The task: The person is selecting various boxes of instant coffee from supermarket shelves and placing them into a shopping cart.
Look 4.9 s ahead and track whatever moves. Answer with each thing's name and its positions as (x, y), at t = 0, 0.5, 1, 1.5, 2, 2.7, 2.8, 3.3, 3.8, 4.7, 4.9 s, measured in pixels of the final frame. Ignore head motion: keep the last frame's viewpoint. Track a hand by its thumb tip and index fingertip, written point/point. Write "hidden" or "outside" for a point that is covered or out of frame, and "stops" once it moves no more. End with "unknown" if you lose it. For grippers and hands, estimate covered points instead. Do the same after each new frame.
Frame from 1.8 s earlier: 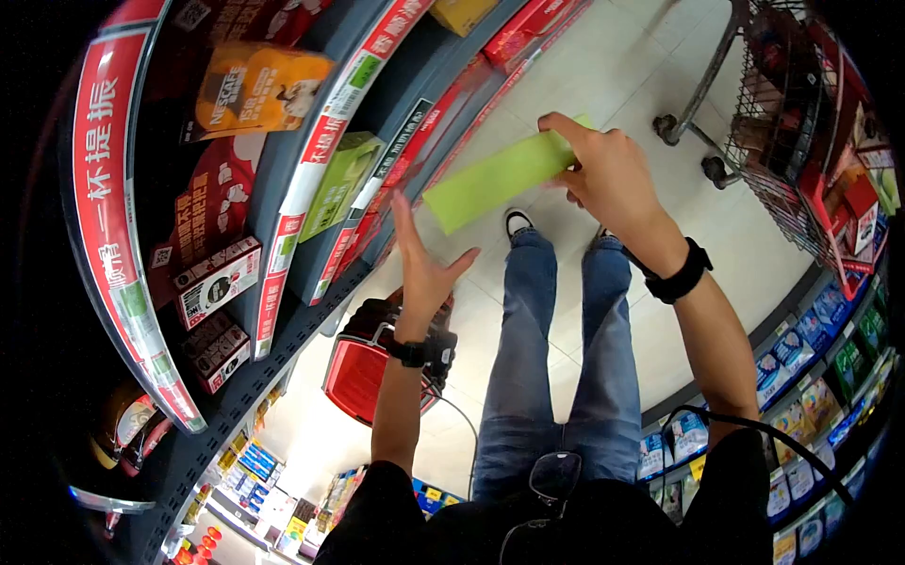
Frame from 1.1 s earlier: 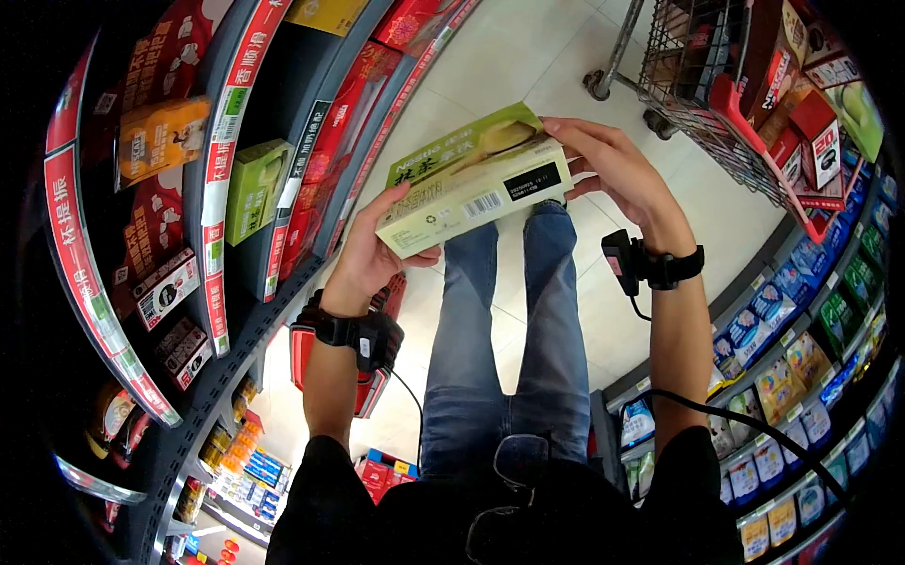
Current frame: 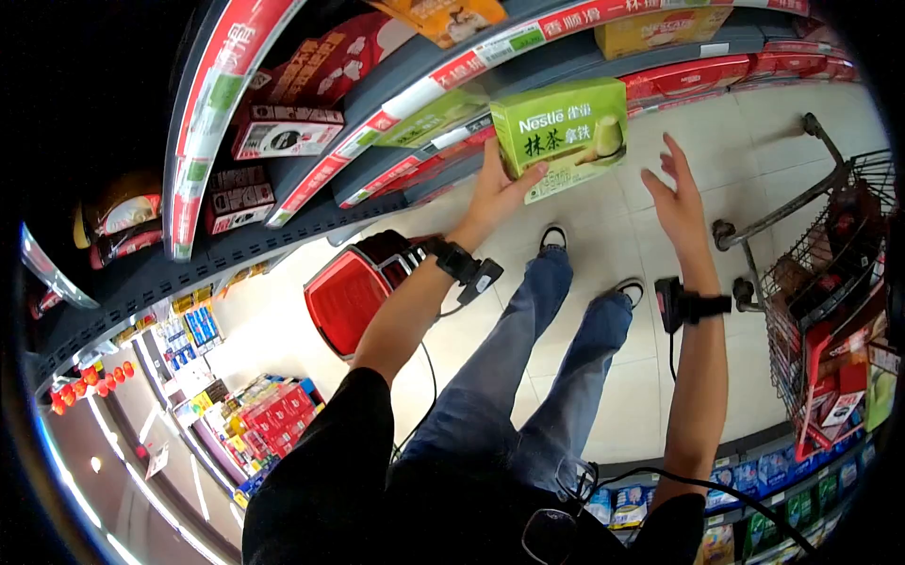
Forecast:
green Nestle matcha latte box: (561, 136) (547, 81) (543, 69) (536, 69) stops
green Nestle matcha latte box: (880, 388) (880, 388) (880, 388) (880, 388) (880, 388) hidden hidden hidden (705, 349) (499, 508) (481, 527)
left hand: (543, 166)/(517, 133) (525, 121)/(498, 95) (515, 94)/(501, 94) (513, 89)/(500, 85) (511, 115)/(497, 107) (703, 350)/(707, 341) (700, 345)/(704, 336) (674, 349)/(677, 341) (684, 432)/(684, 372) outside/(383, 554) outside
right hand: (645, 172)/(665, 138) (585, 81)/(602, 40) (577, 83)/(600, 34) (579, 81)/(606, 38) (744, 284)/(747, 243) unknown

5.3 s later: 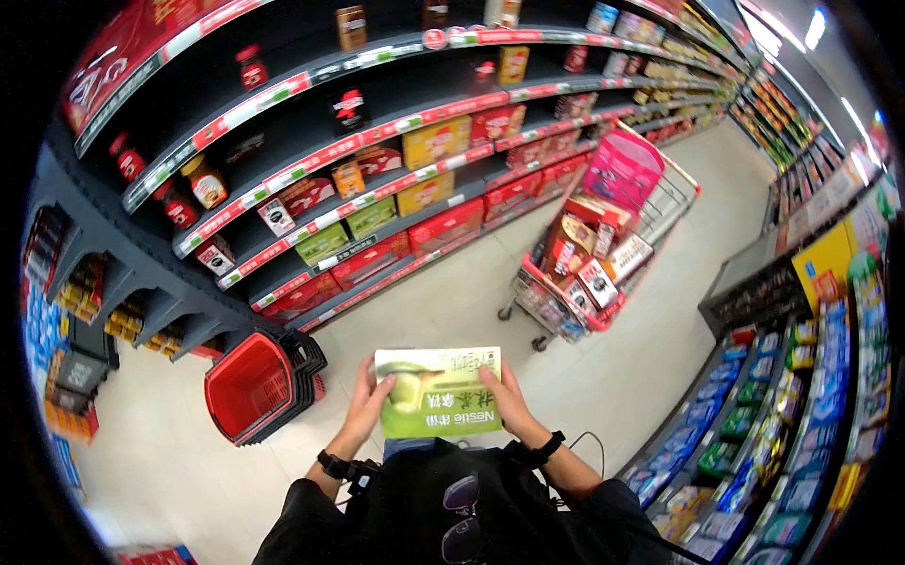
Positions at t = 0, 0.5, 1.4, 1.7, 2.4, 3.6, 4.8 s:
green Nestle matcha latte box: (438, 391) (504, 457) (407, 332) (348, 319) (303, 301) (347, 367) (303, 352)
left hand: (392, 377)/(378, 354) (459, 443)/(456, 420) (343, 312)/(351, 294) (313, 341)/(299, 298) (291, 298)/(304, 252) (347, 386)/(340, 362) (303, 381)/(301, 384)
right hand: (483, 368)/(478, 361) (562, 438)/(545, 432) (478, 328)/(472, 306) (397, 326)/(409, 278) (347, 323)/(334, 282) (377, 347)/(380, 360) (331, 339)/(333, 334)

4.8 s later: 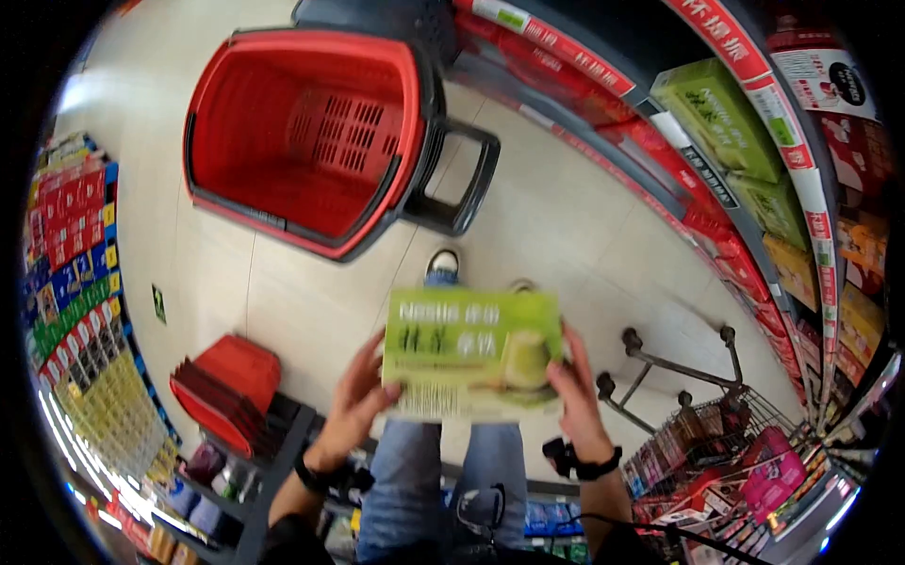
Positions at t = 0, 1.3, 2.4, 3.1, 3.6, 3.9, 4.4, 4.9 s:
green Nestle matcha latte box: (472, 353) (663, 220) (601, 21) (571, 23) (625, 29) stops
left hand: (398, 386)/(385, 329) (550, 230)/(546, 178) (565, 5)/outside (519, 19)/outside (504, 317)/(513, 301) (426, 404)/(427, 389) (690, 508)/(701, 499) (698, 499)/(703, 494)
right hand: (549, 364)/(558, 321) (684, 349)/(704, 308) (588, 371)/(595, 353) (596, 394)/(602, 374) (635, 450)/(646, 433) (628, 518)/(638, 506) (635, 551)/(655, 550) (629, 540)/(650, 535)

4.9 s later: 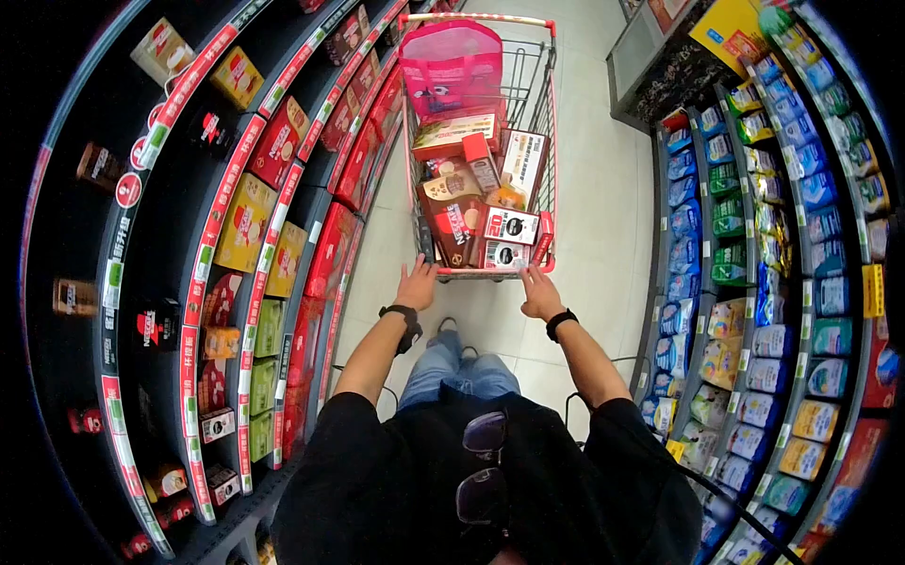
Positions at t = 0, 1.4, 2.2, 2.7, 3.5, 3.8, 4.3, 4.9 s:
wire shopping cart with red trim: (481, 155) (449, 280) (450, 252) stops
red and white Nescafe 20 coffee box: (511, 226) (511, 226) (459, 363) (390, 409) (348, 442) (346, 438) (342, 476) (328, 471)
left hand: (427, 287)/(435, 265) (389, 431)/(386, 407) (326, 521)/(324, 512) outside/(310, 556) outside outside outside outside/(308, 564)
right hand: (527, 301)/(524, 269) (484, 451)/(462, 433) (428, 422)/(417, 394) (348, 533)/(331, 503) (312, 528)/(301, 531) (303, 536)/(291, 511) (320, 551)/(304, 525) (304, 543)/(292, 495)

